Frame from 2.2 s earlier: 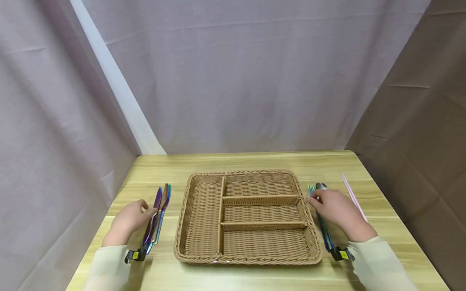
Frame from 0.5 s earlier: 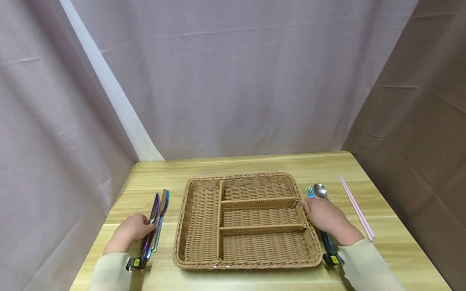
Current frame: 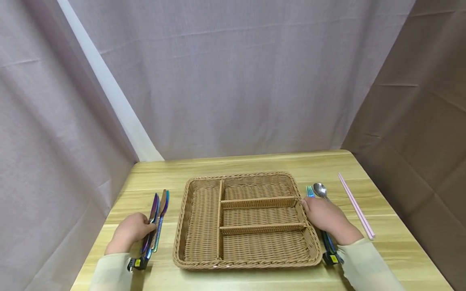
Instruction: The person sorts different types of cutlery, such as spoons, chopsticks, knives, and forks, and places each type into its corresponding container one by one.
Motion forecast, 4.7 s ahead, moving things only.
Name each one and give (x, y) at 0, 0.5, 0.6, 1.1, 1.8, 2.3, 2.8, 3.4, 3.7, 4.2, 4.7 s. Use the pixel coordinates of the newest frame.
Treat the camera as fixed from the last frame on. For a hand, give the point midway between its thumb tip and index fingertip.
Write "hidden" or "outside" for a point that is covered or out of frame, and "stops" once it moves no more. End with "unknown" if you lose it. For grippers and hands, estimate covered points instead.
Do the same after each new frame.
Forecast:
purple iridescent knife: (151, 221) (152, 217) (153, 215) (164, 205) (189, 208) (196, 213) (198, 214) (198, 215) (198, 215) (202, 216) (205, 217)
left hand: (161, 227) (162, 223) (163, 221) (171, 212) (196, 213) (205, 217) (207, 217) (207, 219) (208, 219) (209, 220) (214, 221)

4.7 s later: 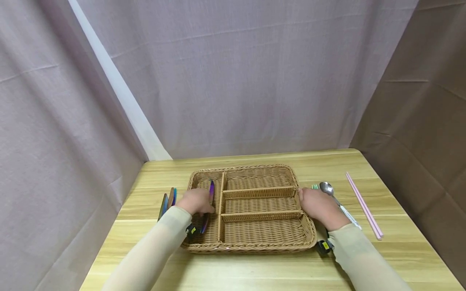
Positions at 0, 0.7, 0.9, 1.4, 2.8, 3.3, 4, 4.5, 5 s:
left hand: (216, 210) (217, 211) (217, 212) (217, 207) (182, 195) (174, 209) (174, 221) stops

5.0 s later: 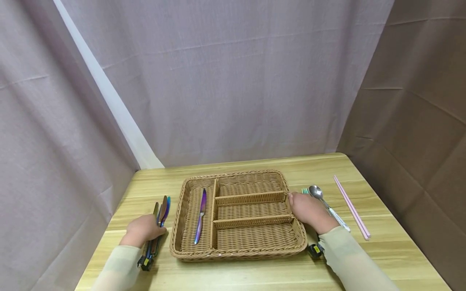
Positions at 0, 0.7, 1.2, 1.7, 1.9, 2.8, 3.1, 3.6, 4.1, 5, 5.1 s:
copper knife: (159, 225) (159, 224) (159, 225) (159, 224) (160, 224) (165, 209) (172, 205) (188, 207) (196, 211) (201, 213) (201, 214)
left hand: (169, 230) (169, 229) (169, 229) (170, 229) (170, 228) (174, 214) (180, 210) (194, 211) (203, 214) (208, 215) (208, 215)

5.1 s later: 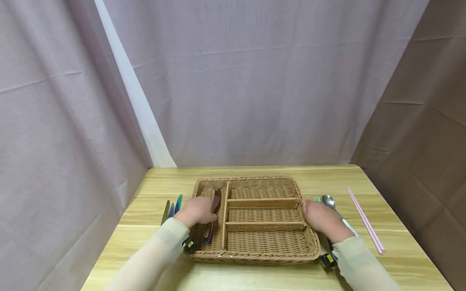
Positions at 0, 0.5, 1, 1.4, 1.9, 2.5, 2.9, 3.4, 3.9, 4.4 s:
left hand: (220, 216) (222, 216) (222, 220) (222, 222) (222, 216) (208, 207) (191, 206) (184, 221) (183, 227) (182, 226)

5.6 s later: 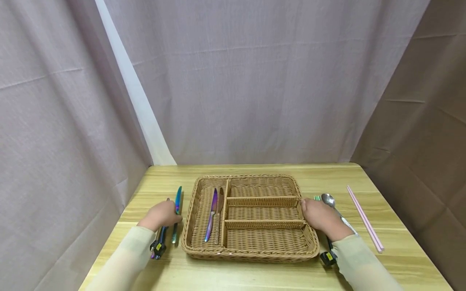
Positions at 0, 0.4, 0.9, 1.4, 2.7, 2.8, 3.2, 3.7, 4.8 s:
teal iridescent knife: (177, 215) (178, 209) (189, 204) (196, 206) (204, 210) (204, 209) (206, 211) stops
left hand: (186, 219) (187, 213) (196, 207) (204, 208) (213, 212) (213, 213) (214, 216) stops

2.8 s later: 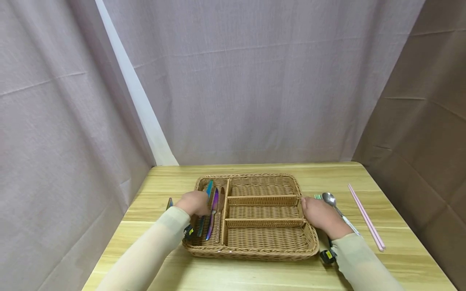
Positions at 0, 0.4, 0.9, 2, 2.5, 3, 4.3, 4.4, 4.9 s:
left hand: (213, 212) (214, 215) (215, 215) (216, 217) (218, 207) (200, 197) (174, 229) stops

